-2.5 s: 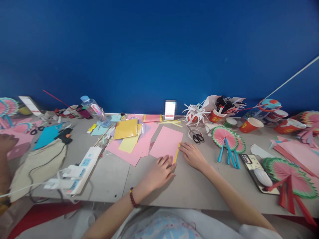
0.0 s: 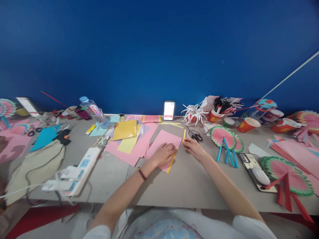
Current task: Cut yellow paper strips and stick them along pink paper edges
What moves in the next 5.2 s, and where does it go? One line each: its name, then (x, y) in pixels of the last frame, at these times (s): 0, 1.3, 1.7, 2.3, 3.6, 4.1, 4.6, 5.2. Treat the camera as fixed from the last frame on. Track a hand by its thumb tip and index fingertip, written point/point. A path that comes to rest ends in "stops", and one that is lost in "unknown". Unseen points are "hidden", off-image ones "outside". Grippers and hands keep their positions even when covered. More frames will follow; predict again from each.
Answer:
yellow paper strip: (184, 135) (182, 151) (182, 151) (182, 151) (184, 148) (184, 147) stops
left hand: (172, 155)/(178, 152) (180, 162)/(182, 156) (180, 162)/(182, 156) (182, 158)/(183, 153) stops
right hand: (182, 142)/(183, 142) (184, 148)/(185, 149) (184, 148)/(184, 150) (184, 148)/(184, 149) (186, 141)/(188, 144) (186, 142)/(188, 145) (187, 142)/(188, 144) (190, 155)/(183, 151)

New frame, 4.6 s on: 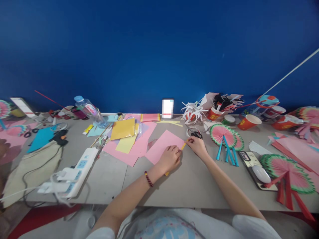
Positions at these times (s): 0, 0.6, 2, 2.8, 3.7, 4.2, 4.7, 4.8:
pink paper sheet with yellow edge: (165, 149) (165, 150) (171, 160) (171, 166) stops
yellow paper strip: (184, 145) (185, 144) (179, 140) stops
left hand: (179, 158)/(182, 153) (179, 158)/(183, 153) (176, 142)/(176, 139) (178, 143)/(176, 142) (177, 139)/(175, 140) stops
right hand: (186, 141)/(187, 142) (189, 154)/(182, 150) (181, 138)/(181, 137) (179, 140)/(179, 139) (178, 140)/(178, 137) (184, 136)/(183, 135) (196, 136)/(195, 135) (197, 136)/(197, 136)

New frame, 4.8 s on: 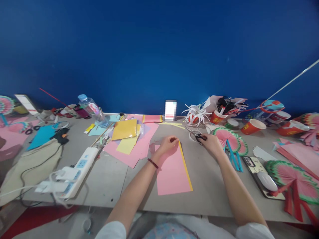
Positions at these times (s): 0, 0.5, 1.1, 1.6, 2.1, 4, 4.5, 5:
pink paper sheet with yellow edge: (173, 167) (172, 167) (169, 157) (171, 161) (158, 161) (154, 163) (163, 155) (170, 152)
black-handled scissors: (197, 136) (198, 144) (192, 142) (192, 140) (198, 138) (183, 129) (186, 130) (190, 128)
right hand: (200, 139)/(199, 139) (203, 149)/(200, 148) (198, 143)/(197, 145) (197, 142)/(197, 144) (200, 142)/(198, 142) (176, 137)/(181, 131) (179, 136)/(186, 131) (185, 134)/(191, 129)

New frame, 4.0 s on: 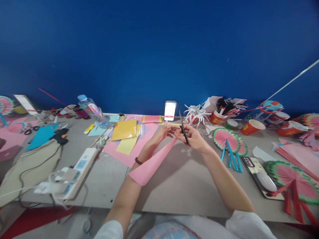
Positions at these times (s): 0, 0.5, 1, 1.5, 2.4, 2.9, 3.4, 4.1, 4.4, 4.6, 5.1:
pink paper sheet with yellow edge: (154, 164) (163, 156) (170, 153) (171, 156) (168, 147) (169, 148) stops
black-handled scissors: (183, 129) (186, 131) (190, 128) (190, 128) (180, 136) stops
right hand: (176, 138)/(181, 132) (179, 137)/(186, 132) (185, 135)/(191, 130) (182, 133)/(187, 129) (179, 143)/(178, 140) (177, 140)/(177, 141) (176, 141)/(176, 141) (176, 141)/(174, 140) stops

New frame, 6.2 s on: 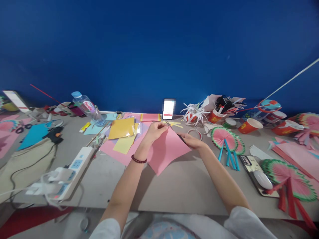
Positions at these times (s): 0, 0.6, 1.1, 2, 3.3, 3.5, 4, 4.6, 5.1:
pink paper sheet with yellow edge: (167, 148) (166, 146) (150, 131) (170, 145) (168, 146) (166, 146) (167, 145) (167, 147) (172, 151)
black-handled scissors: (177, 133) (177, 134) (184, 134) (192, 134) hidden hidden hidden (192, 136) (192, 136)
yellow paper strip: hidden hidden hidden hidden hidden (169, 123) (169, 123) (169, 128) (170, 139)
left hand: (168, 128)/(168, 129) (168, 127)/(167, 129) (174, 127)/(175, 129) (170, 167)/(171, 166) (167, 162)/(164, 150) (167, 161)/(164, 150) (167, 162)/(167, 151) (168, 163)/(167, 151) (173, 166)/(171, 155)

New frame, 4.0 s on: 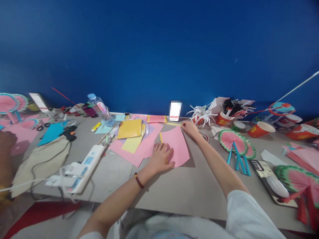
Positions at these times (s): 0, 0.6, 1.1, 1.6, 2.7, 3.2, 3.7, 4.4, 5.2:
pink paper sheet with yellow edge: (174, 146) (173, 148) (178, 152) (180, 153) (182, 150) (186, 150) (186, 150) (185, 151) (186, 152)
yellow paper strip: (175, 124) (176, 129) (177, 140) (175, 143) (184, 148) (184, 145) (186, 148) (193, 150) (186, 152)
left hand: (174, 163)/(174, 151) (175, 164)/(174, 151) (180, 167)/(178, 156) (184, 176)/(181, 158) (166, 152)/(168, 154) (172, 160)/(175, 155) (171, 160)/(173, 156) (170, 161)/(174, 154) (170, 166)/(174, 157)
right hand: (184, 126)/(182, 127) (177, 133)/(176, 131) (180, 144)/(179, 145) (174, 145)/(173, 138) (179, 143)/(182, 147) (178, 142)/(182, 146) (179, 144)/(181, 148) (188, 143)/(188, 148) (180, 144)/(182, 146)

